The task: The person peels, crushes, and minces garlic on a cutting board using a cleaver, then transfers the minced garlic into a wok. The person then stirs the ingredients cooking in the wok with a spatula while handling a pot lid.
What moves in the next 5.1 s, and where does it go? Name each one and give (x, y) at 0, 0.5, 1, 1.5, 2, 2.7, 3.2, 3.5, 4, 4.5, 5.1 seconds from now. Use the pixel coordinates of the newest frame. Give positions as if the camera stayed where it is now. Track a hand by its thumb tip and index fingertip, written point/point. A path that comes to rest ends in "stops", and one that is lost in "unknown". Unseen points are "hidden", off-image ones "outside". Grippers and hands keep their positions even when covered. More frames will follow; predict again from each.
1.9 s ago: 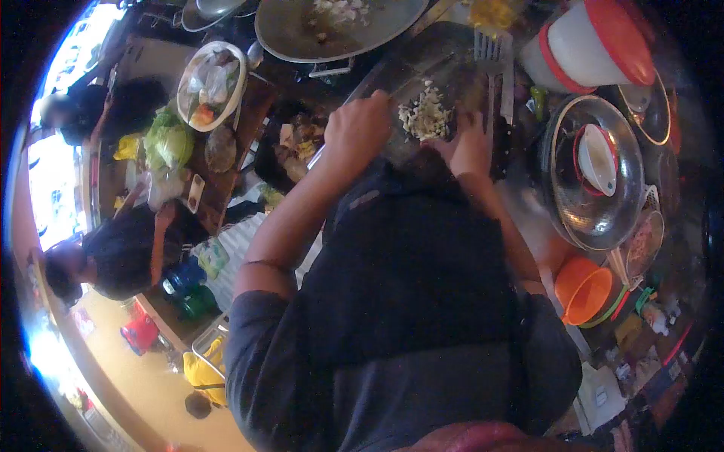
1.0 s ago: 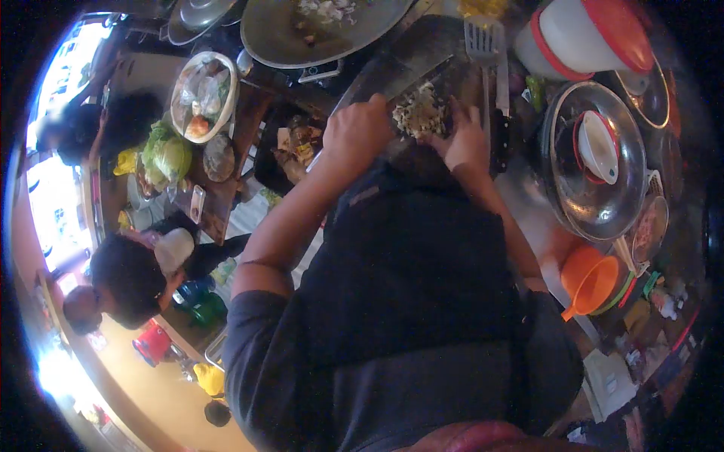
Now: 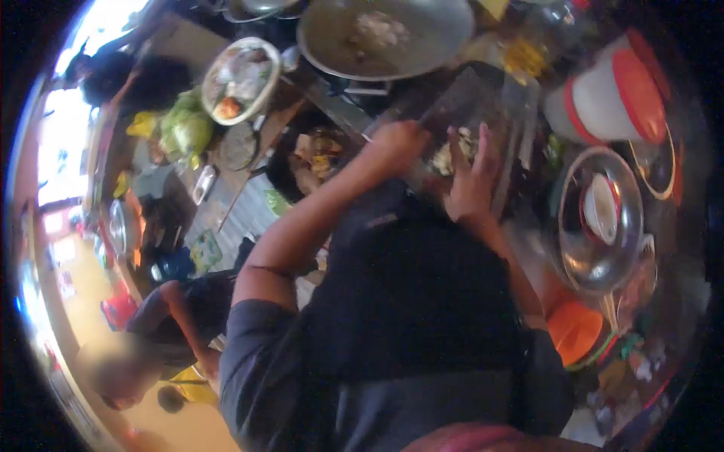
steel cleaver: (448, 111) (431, 134) (409, 150) (387, 127) (397, 124) (432, 168) (423, 126) (361, 45) (346, 44) (308, 66) (277, 133)
minced garlic: (452, 153) (452, 153) (452, 153) (452, 153) (452, 153) (455, 156) (440, 105) (364, 31) (390, 41) (383, 34) (383, 34)
left hand: (420, 151)/(422, 146) (395, 173)/(390, 162) (393, 180)/(393, 174) (365, 161)/(362, 153) (384, 171)/(385, 164) (416, 175)/(409, 185) (406, 146)/(402, 158) (356, 57)/(361, 67) (327, 51)/(330, 59) (288, 91)/(293, 97) (270, 166)/(271, 147)
right hand: (433, 179)/(459, 131) (449, 166)/(492, 131) (413, 181)/(430, 132) (453, 194)/(488, 145) (462, 186)/(489, 138) (458, 177)/(471, 142) (450, 120)/(461, 86) (385, 29)/(386, 14) (388, 29)/(357, 12) (399, 18)/(401, 9) (468, 49)/(473, 30)

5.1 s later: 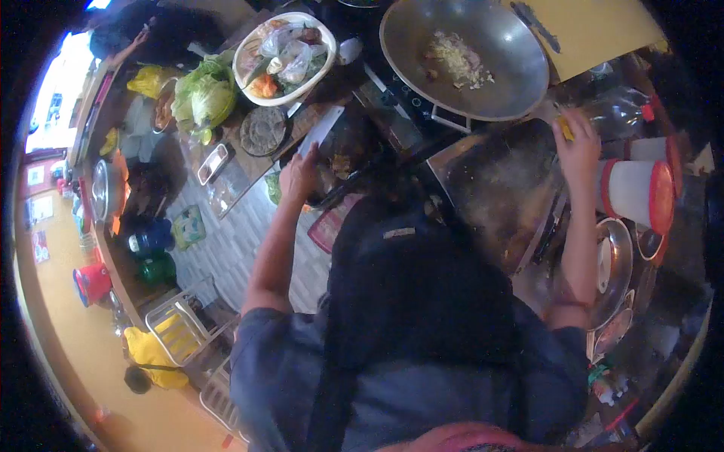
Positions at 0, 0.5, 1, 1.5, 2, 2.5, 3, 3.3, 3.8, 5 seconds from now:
steel cleaver: (321, 130) (340, 114) (507, 157) (537, 189) (547, 187) stops
slotted metal spatula: (545, 220) (545, 220) (577, 198) (572, 167) (433, 57) (442, 48) (434, 34) (414, 36) (446, 22) (425, 68)
chopped red onion: (469, 59) (469, 59) (469, 59) (469, 59) (469, 59) (467, 50) (471, 44) (468, 45) (472, 48) (460, 57)
left hand: (310, 165)/(314, 144) (318, 149)/(326, 130) (473, 175)/(499, 163) (527, 219)/(520, 204) (396, 143)/(399, 107) (415, 69)/(422, 59) (397, 55)/(406, 46) (367, 54)/(373, 49) (419, 31)/(425, 29) (386, 97)/(394, 71)
right hand: (557, 124)/(565, 109) (530, 241)/(543, 242) (547, 247)/(552, 252) (540, 230)/(544, 216) (493, 195)/(498, 173) (477, 183)/(498, 164) (481, 197)/(517, 178) (486, 196)/(512, 183) (506, 181)/(512, 174) (479, 181)/(486, 168)

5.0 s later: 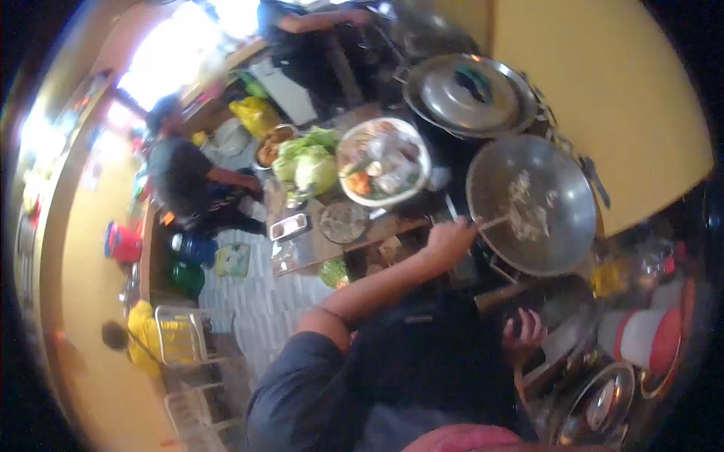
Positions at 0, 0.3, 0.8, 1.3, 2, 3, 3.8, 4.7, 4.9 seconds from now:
left hand: (461, 240)/(473, 218) (428, 269)/(433, 248) (344, 350)/(338, 351) (393, 303)/(386, 304) (401, 301)/(393, 301) (401, 298)/(385, 300) (370, 268)/(360, 273) (373, 273)/(367, 277) (372, 274)/(365, 276)
right hand: (513, 323)/(521, 313) (506, 324)/(518, 310) (506, 323)/(519, 310) (514, 319)/(527, 307) (515, 318)/(529, 307) (514, 318)/(525, 307) (516, 315)/(528, 304) (513, 301)/(522, 289) (520, 309)/(529, 298)

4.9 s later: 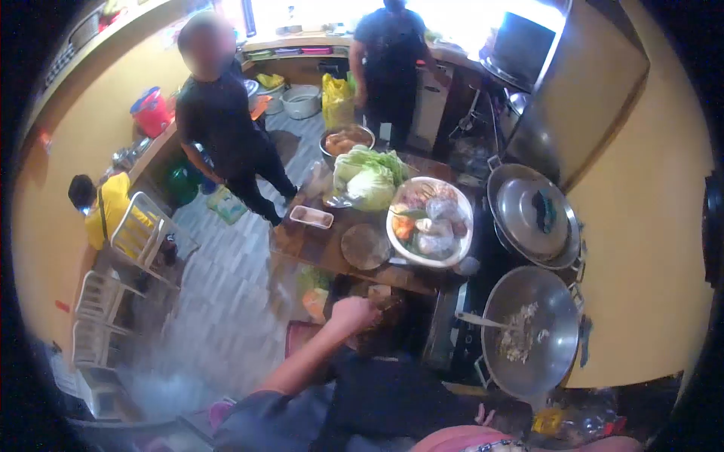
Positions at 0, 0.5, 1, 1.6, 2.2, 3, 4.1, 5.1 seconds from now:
slotted metal spatula: (489, 323) (489, 323) (489, 323) (489, 323) (489, 323) (489, 323) (511, 325) (512, 333)
left hand: (378, 314)/(368, 310) (403, 331)/(388, 325) (396, 346)/(378, 342) (399, 352)/(380, 347) (398, 350)/(383, 345) (436, 309)/(431, 297) (488, 325)/(496, 318) (498, 335)/(510, 330)

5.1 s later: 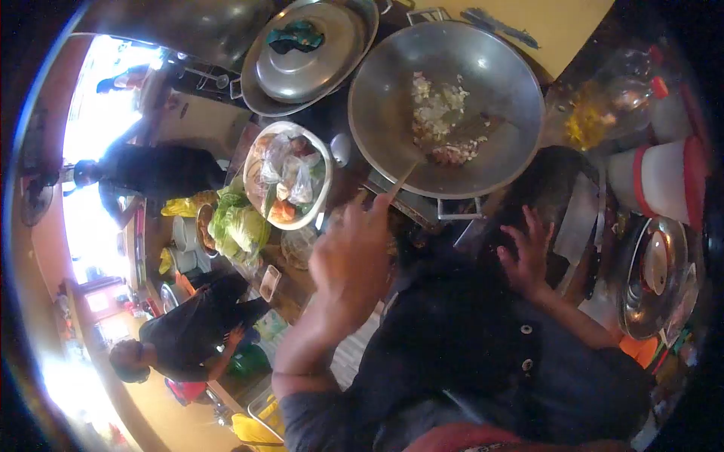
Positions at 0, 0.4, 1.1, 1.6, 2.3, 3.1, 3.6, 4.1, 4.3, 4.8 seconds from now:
slotted metal spatula: (405, 176) (407, 134) (447, 124) (423, 176) (432, 99) (438, 178) (458, 139) (407, 183) (413, 133) (394, 164)
chopped red onion: (443, 122) (452, 114) (453, 118) (442, 117) (450, 117) (448, 117) (443, 105) (442, 107) (446, 101) (448, 101)
left hand: (378, 227)/(382, 200) (392, 178)/(392, 152) (429, 151)/(423, 141) (395, 228)/(399, 205) (394, 135)/(390, 127) (422, 215)/(417, 210) (441, 170)/(444, 150) (384, 218)/(383, 211) (399, 155)/(396, 152) (377, 202)/(373, 183)

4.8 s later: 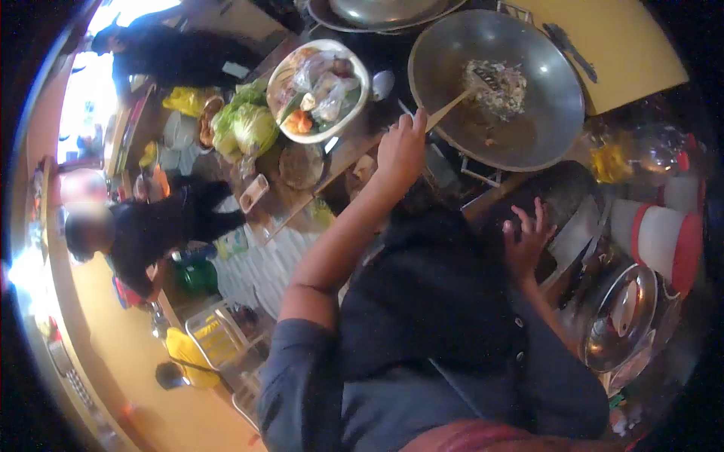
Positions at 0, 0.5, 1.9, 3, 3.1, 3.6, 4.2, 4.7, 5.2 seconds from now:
slotted metal spatula: (452, 105) (408, 112) stops
long metal serving spoon: (382, 84) (382, 84) hidden (307, 107) (304, 115) (285, 111) (319, 7) outside (342, 0)
shiny metal lid with teal handle: (382, 6) (382, 6) hidden (473, 96) (473, 96) (473, 96) (473, 96) (473, 96) hidden
domed gray metal lid with teal handle: hidden hidden outside outside outside outside (485, 37) (493, 76) (486, 85)
left hand: (416, 135)/(419, 117) (350, 155)/(339, 149) unknown

